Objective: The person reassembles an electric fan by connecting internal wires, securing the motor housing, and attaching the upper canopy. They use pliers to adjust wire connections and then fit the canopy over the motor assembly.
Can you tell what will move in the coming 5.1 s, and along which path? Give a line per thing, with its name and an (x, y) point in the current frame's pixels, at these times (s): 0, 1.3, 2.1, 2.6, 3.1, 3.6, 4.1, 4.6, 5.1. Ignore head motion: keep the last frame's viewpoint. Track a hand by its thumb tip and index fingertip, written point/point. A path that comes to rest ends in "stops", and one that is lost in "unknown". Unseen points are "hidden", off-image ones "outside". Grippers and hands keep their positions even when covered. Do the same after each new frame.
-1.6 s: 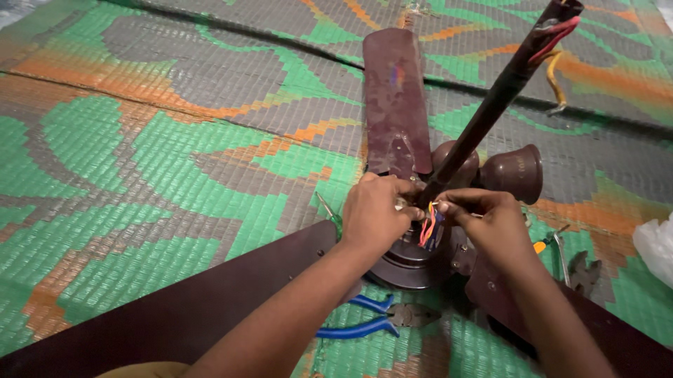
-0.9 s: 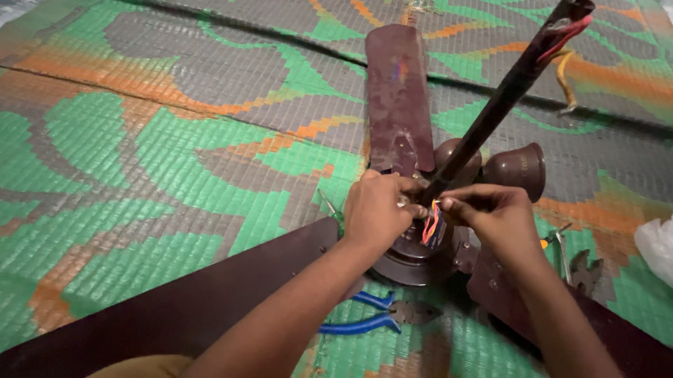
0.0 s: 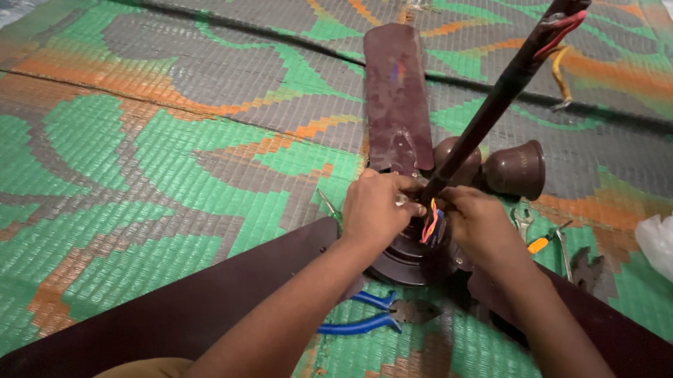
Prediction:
blue-handled pliers: (383, 314) (361, 331) (437, 324) (454, 275) (458, 266) (477, 260) (494, 258) (504, 266) (489, 264)
left hand: (423, 209)/(424, 184) (416, 213)/(424, 189) (388, 173)/(392, 167) (434, 207)/(421, 247) (442, 230)/(464, 245) (447, 240)/(469, 252) (466, 230)/(481, 242) (433, 220)/(434, 234) (426, 188)/(418, 179)
right hand: (449, 208)/(435, 190) (384, 332)/(375, 285) (433, 336)/(401, 285) (460, 304)/(433, 260) (488, 287)/(484, 240) (471, 275)/(491, 293) (509, 282)/(497, 282) (517, 310)/(490, 263) (496, 300)/(485, 286)

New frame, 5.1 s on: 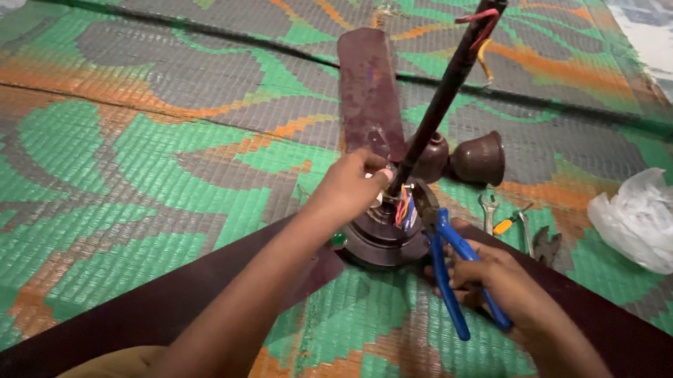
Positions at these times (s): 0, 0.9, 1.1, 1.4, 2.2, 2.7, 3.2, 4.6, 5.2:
blue-handled pliers: (446, 239) (448, 247) (451, 248) (454, 249) (440, 247) (441, 247) (460, 231) (492, 235) (491, 235)
left hand: (388, 173)/(382, 166) (390, 189)/(383, 177) (388, 191)/(382, 178) (388, 191)/(382, 180) (384, 190)/(384, 178) (372, 190)/(384, 175) (375, 190)/(387, 174) (378, 191)/(375, 185) (445, 255)/(450, 213)
right hand: (454, 272)/(445, 261) (450, 279)/(444, 260) (454, 280)/(449, 267) (467, 276)/(450, 266) (451, 274)/(445, 275) (441, 254)/(439, 242) (460, 222)/(448, 249) (502, 235)/(490, 251) (494, 245)/(520, 269)

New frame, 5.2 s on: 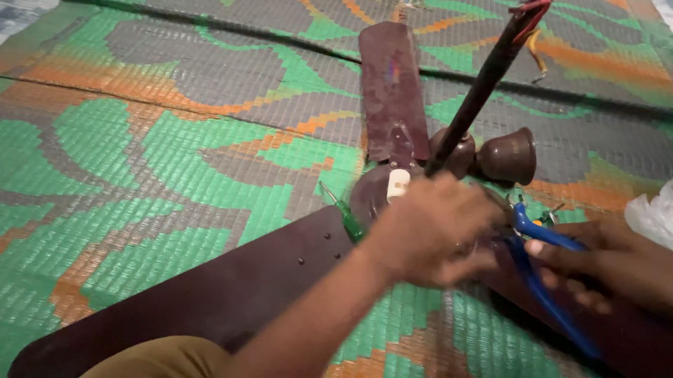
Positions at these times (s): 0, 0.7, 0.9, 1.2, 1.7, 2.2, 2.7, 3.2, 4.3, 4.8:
blue-handled pliers: (528, 235) (514, 219) (523, 203) (519, 196) (529, 196) (532, 201) (516, 203) (512, 186) (495, 167) (491, 160)
left hand: (482, 256)/(490, 212) (494, 253)/(521, 238) (498, 234)/(525, 222) (498, 222)/(522, 203) (531, 230)/(540, 197) (441, 179)/(454, 175) (400, 163)/(397, 145) (408, 181)/(415, 157) (409, 183)/(417, 165) (408, 182)/(416, 163)
right hand: (531, 246)/(559, 272) (554, 200)/(526, 200) (609, 165)/(545, 177) (566, 278)/(595, 144) (559, 194)/(586, 127) (595, 192)/(597, 134) (566, 195)/(564, 134) (574, 186)/(580, 118) (541, 162)/(540, 105) (529, 158)/(529, 101)

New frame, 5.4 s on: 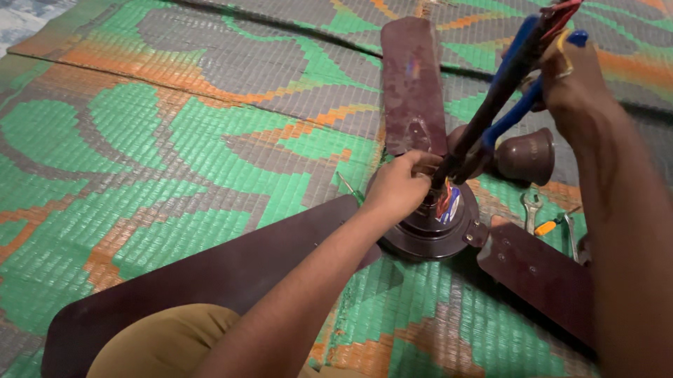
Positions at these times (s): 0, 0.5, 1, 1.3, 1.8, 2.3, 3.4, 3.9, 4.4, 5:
blue-handled pliers: (496, 118) (518, 141) (507, 121) (504, 119) (515, 126) (549, 174) (536, 174) (532, 170) (523, 155) (507, 120)
left hand: (425, 176)/(435, 160) (425, 175)/(436, 159) (435, 184)/(440, 161) (433, 189)/(437, 164) (432, 179)/(437, 161) (431, 180)/(437, 165) (432, 180)/(438, 165) (432, 179)/(437, 164) (432, 180)/(436, 165) (430, 197)/(437, 170)
right hand: (533, 46)/(513, 64) (603, 102)/(574, 89) (567, 45)/(546, 62) (549, 43)/(535, 59) (583, 58)/(562, 72) (640, 159)/(610, 148) (625, 176)/(618, 129) (620, 171)/(612, 127) (612, 116)/(586, 88) (549, 51)/(547, 53)

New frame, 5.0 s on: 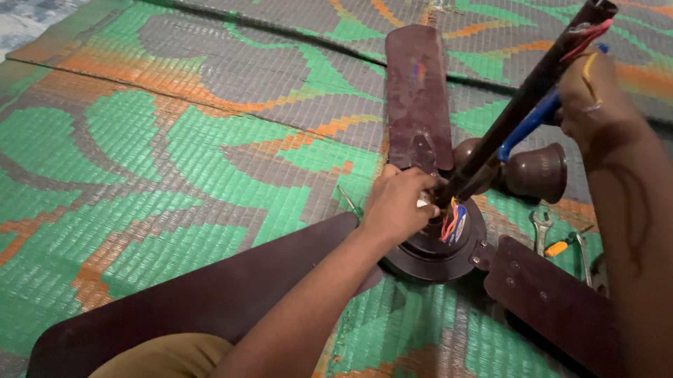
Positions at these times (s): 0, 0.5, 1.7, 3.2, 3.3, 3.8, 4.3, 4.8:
blue-handled pliers: (515, 134) (509, 107) (411, 317) (422, 343) stops
brown bell-shaped fan canopy: (535, 172) (535, 172) (535, 172) (533, 169) (531, 171) (572, 162) (564, 186) (527, 194)
left hand: (435, 213)/(443, 186) (434, 210)/(443, 184) (414, 180)/(421, 172) (419, 200)/(421, 184) (415, 199)/(421, 185) (423, 187)/(429, 173) (568, 213)/(511, 129) (544, 237)/(504, 149)
right hand: (559, 64)/(557, 66) (548, 62)/(540, 65) (416, 318)/(409, 284) (534, 177)/(564, 159) (527, 184)/(550, 175) (586, 180)/(588, 168) (602, 209)/(579, 192) (616, 201)/(549, 194)

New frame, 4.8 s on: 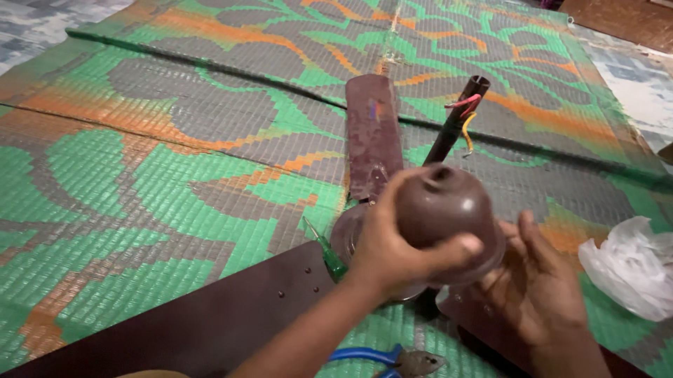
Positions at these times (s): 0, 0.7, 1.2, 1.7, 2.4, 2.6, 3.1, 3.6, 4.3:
brown bell-shaped fan canopy: (447, 220) (394, 216) (481, 197) (596, 57) (454, 141) (453, 141) (447, 142) (440, 144) (435, 137)
left hand: (461, 255)/(434, 183) (385, 226)/(384, 164) (410, 155)/(416, 152) (349, 155)/(357, 154) (389, 217)/(397, 203) (388, 217)/(398, 206) (378, 215)/(391, 194) (383, 200)/(395, 184) (374, 155)/(386, 153)
right hand: (528, 225)/(479, 220) (445, 244)/(441, 203) (468, 231)/(506, 161) (504, 119)/(545, 62) (440, 182)/(486, 101) (433, 186)/(486, 97) (426, 184)/(492, 94) (417, 185)/(468, 103) (400, 170)/(468, 105)

